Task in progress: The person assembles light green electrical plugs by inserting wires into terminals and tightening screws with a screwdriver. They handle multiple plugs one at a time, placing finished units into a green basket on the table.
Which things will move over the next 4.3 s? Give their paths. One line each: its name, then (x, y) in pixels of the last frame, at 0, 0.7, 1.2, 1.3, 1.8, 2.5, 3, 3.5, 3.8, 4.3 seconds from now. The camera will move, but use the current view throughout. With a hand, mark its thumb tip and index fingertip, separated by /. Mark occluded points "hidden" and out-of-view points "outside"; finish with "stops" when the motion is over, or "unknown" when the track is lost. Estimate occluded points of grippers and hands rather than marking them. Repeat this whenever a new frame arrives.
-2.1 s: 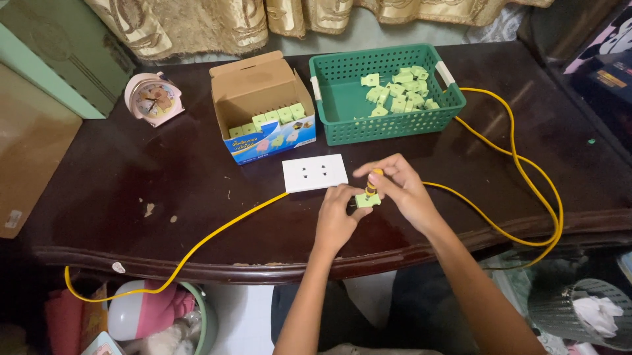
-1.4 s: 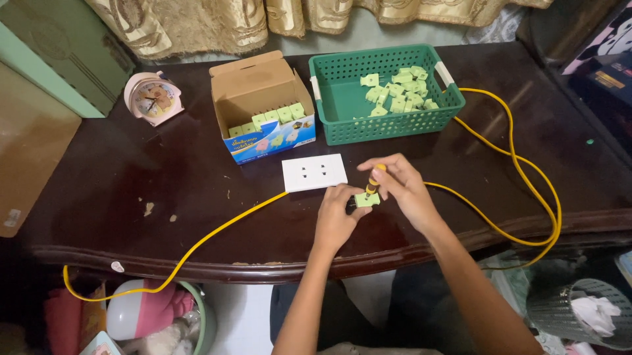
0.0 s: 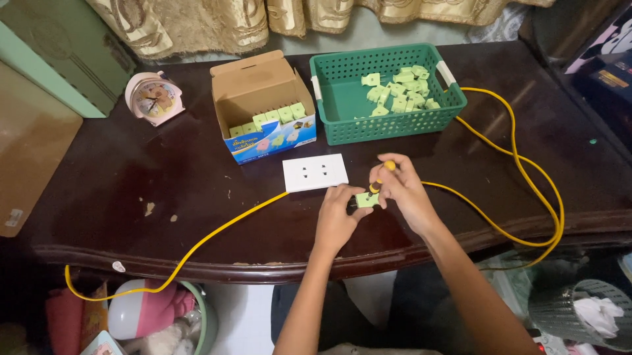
yellow and brown screwdriver: (378, 182) (379, 181) (379, 183) (377, 181) (378, 182) (388, 180) (387, 180) (400, 181) (402, 180) (395, 178)
light green plug casing: (367, 199) (367, 199) (368, 199) (367, 199) (368, 199) (370, 213) (370, 213) (369, 212) stops
left hand: (371, 212)/(362, 194) (371, 212)/(361, 193) (372, 212)/(362, 192) (372, 212)/(362, 192) (372, 212)/(361, 190) (373, 227)/(354, 185) (383, 226)/(364, 196) (384, 222)/(364, 197) (385, 217)/(361, 187) (371, 220)/(363, 205)
right hand: (386, 165)/(378, 158) (382, 169)/(382, 164) (381, 170)/(377, 166) (382, 171)/(375, 169) (379, 171)/(377, 166) (397, 164)/(391, 163) (400, 165)/(395, 165) (421, 164)/(411, 167) (424, 167)/(414, 171) (394, 184)/(402, 176)

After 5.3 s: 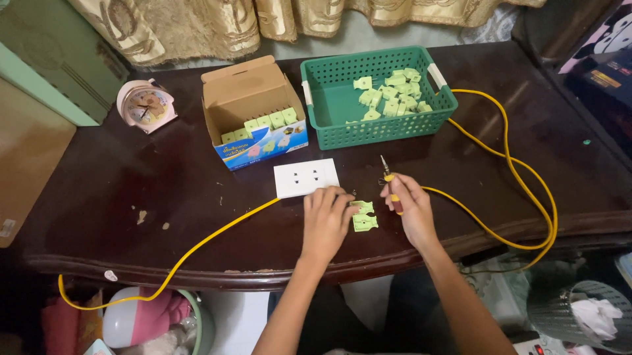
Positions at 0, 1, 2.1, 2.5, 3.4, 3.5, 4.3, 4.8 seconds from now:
yellow and brown screwdriver: (391, 184) (379, 196) (377, 198) (380, 194) stops
left hand: (360, 209)/(351, 202) (343, 187)/(341, 181) (352, 194)/(349, 185) stops
right hand: (396, 180)/(388, 177) (371, 195)/(368, 190) (367, 201)/(372, 193) (368, 197)/(373, 194) (369, 198)/(375, 191) stops

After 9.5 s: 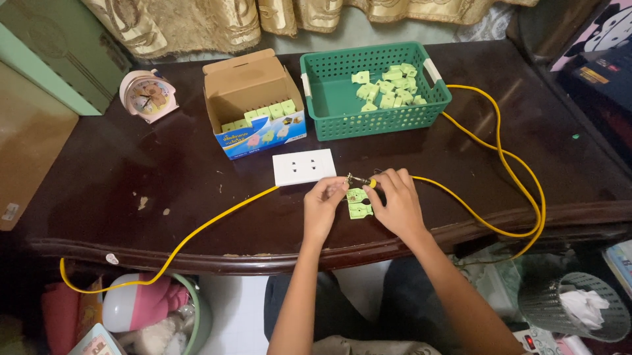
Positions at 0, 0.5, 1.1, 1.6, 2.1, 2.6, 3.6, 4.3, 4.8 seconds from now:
metal plug prong: (352, 198) (352, 198) (352, 198) (352, 198) (352, 198) (350, 199) (349, 176) stops
left hand: (349, 187)/(347, 179) (349, 187)/(348, 179) (349, 188)/(348, 180) (349, 187)/(348, 179) (335, 195)/(338, 189) (344, 200)/(339, 199) (345, 184)/(342, 177) (349, 184)/(346, 176) (349, 189)/(346, 181)

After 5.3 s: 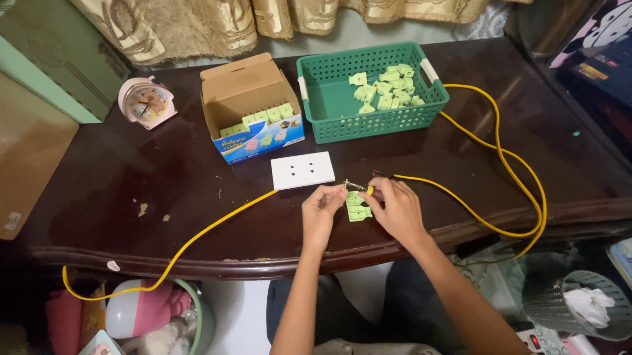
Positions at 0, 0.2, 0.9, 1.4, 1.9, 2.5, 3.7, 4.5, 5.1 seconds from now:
right hand: (364, 195)/(371, 186) (363, 192)/(367, 185) (368, 194)/(371, 186) (364, 191)/(367, 182) (365, 193)/(368, 183) (375, 186)/(365, 181) (370, 189)/(368, 185) (363, 193)/(366, 182) (365, 192)/(368, 181)

